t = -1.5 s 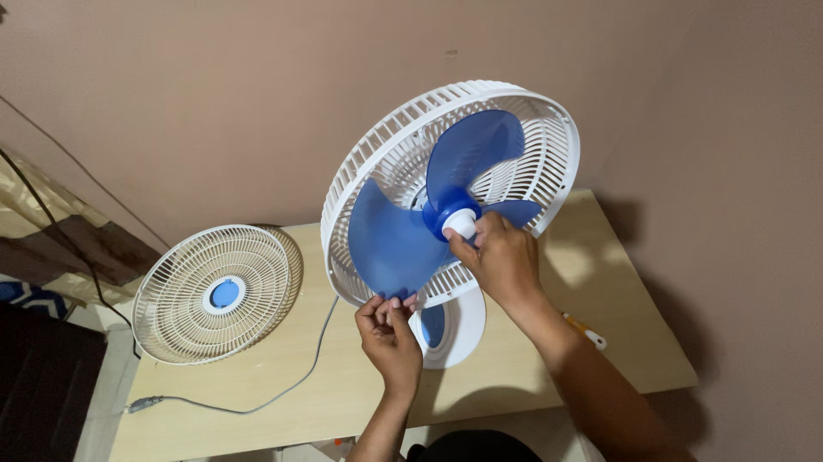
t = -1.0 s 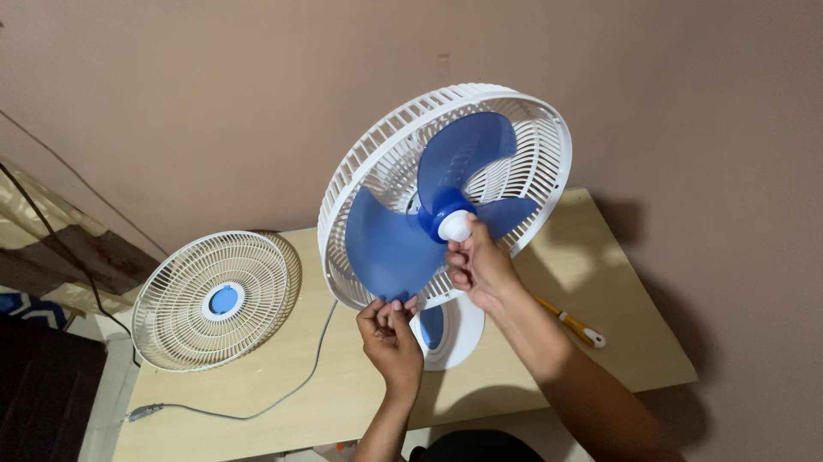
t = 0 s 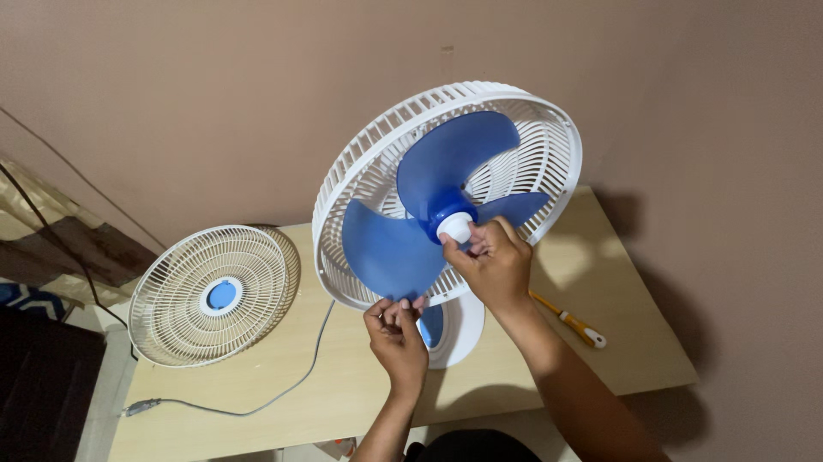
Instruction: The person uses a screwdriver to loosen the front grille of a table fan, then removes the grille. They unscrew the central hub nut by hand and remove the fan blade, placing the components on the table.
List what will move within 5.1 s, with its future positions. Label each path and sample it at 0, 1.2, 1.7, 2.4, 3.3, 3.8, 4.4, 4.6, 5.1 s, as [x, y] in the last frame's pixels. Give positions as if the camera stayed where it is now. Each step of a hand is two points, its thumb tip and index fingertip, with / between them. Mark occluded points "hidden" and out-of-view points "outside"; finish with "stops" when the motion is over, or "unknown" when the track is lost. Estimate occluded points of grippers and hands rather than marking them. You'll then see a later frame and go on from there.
left hand: [404, 305]/[394, 300] [403, 304]/[393, 299] [405, 305]/[395, 298] [405, 306]/[395, 299] [437, 282]/[425, 251] [439, 255]/[446, 220] [450, 256]/[422, 220] [451, 254]/[421, 230] [450, 252]/[419, 238]
right hand: [446, 237]/[472, 235] [443, 241]/[467, 224] [450, 244]/[466, 216] [450, 236]/[471, 230] [464, 247]/[448, 230] [451, 252]/[466, 231] [442, 242]/[468, 241] [443, 244]/[469, 239] [452, 230]/[454, 257]

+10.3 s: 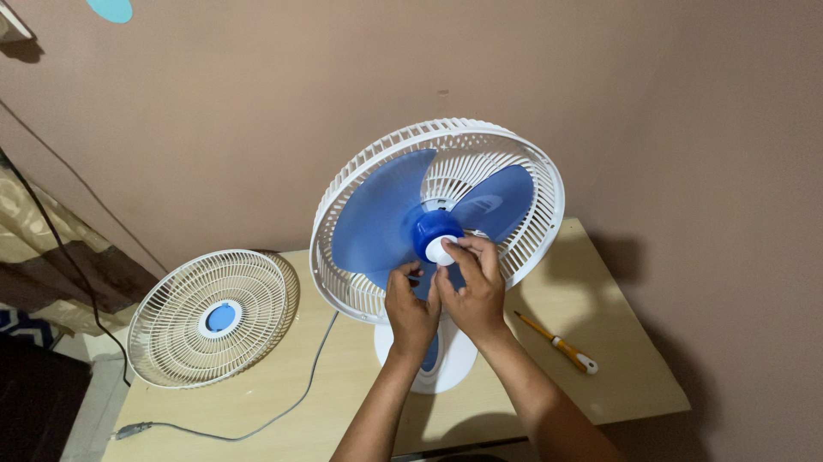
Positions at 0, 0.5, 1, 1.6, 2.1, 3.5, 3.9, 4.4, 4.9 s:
right hand: [440, 265]/[445, 241] [432, 265]/[459, 242] [429, 259]/[454, 255] [430, 258]/[455, 252] [433, 263]/[449, 233] [424, 265]/[461, 240] [431, 253]/[454, 248] [428, 261]/[459, 230] [442, 247]/[442, 267]

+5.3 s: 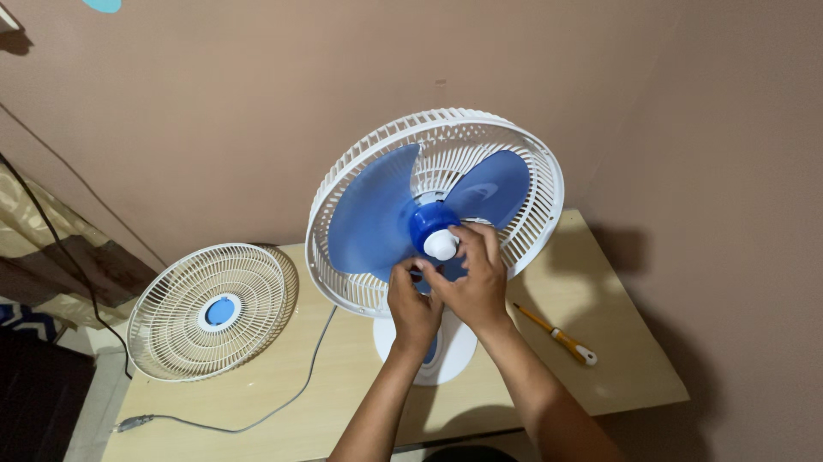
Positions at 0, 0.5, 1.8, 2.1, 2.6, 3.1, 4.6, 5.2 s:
white plastic hub nut: [441, 245] [442, 243] [443, 246] [443, 245] [454, 267] [476, 272] [271, 389] [258, 377]
left hand: [440, 274]/[421, 263] [438, 273]/[418, 259] [440, 280]/[422, 262] [441, 276]/[422, 262] [445, 284]/[422, 261] [445, 279]/[421, 261] [288, 391]/[256, 386] [265, 382]/[240, 371]
right hand: [424, 263]/[453, 229] [433, 249]/[456, 241] [431, 259]/[458, 223] [434, 249]/[455, 249] [472, 268]/[448, 259] [485, 289]/[475, 252] [412, 365]/[398, 349] [377, 349]/[369, 338]

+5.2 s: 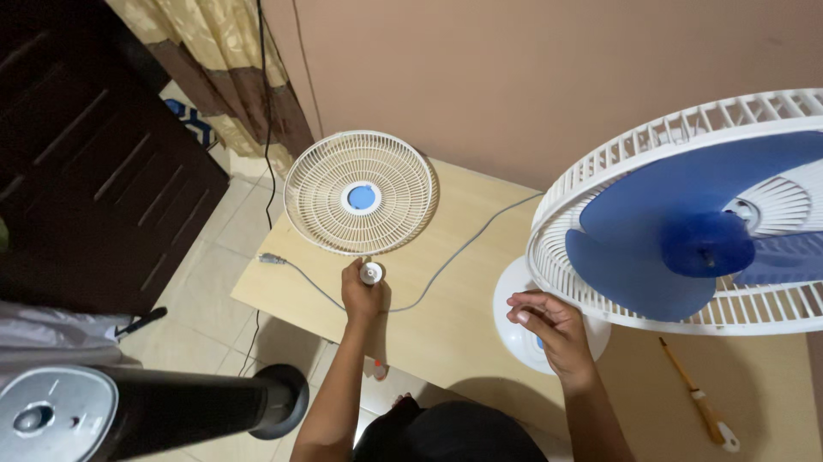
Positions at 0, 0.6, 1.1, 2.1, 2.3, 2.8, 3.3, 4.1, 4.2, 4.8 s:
blue three-wing fan blade: [705, 244] [705, 244] [705, 244] [680, 238] [678, 240] [695, 284] [654, 302] [435, 285] [406, 265] [359, 188]
left hand: [377, 281]/[360, 260] [401, 282]/[370, 267] [673, 302]/[642, 254] [672, 260]/[647, 239] [670, 263]/[646, 243] [684, 311]/[667, 286] [544, 328]/[532, 301] [305, 348]/[300, 334] [287, 324]/[285, 310] [324, 233]/[324, 230]
right hand: [521, 315]/[515, 300] [576, 335]/[573, 320] [692, 286]/[728, 260] [673, 249]/[676, 245] [671, 249]/[674, 250] [684, 295]/[689, 289] [660, 316]/[661, 294] [452, 300]/[456, 268] [443, 299]/[445, 264] [465, 313]/[464, 306]

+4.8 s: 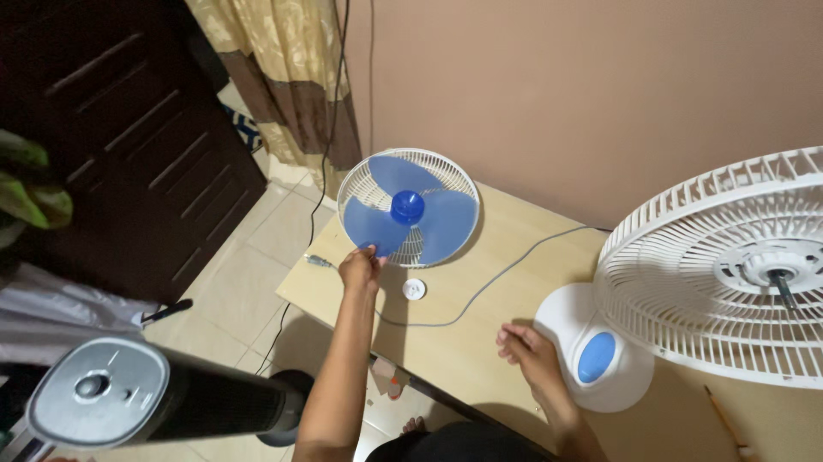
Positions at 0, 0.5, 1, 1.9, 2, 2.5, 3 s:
blue three-wing fan blade: [408, 207] [411, 207] [411, 214] [484, 223] stops
left hand: [371, 246]/[371, 243] [385, 235]/[387, 234] [393, 228]/[393, 222] [715, 310]/[747, 267] [713, 303]/[752, 263] [626, 225]/[622, 197] [617, 223]/[623, 204]
right hand: [504, 336]/[501, 330] [527, 353]/[524, 348] [548, 364]/[542, 354] [718, 293]/[792, 268] [717, 288]/[781, 263] [714, 277]/[763, 265] [722, 271]/[764, 274]

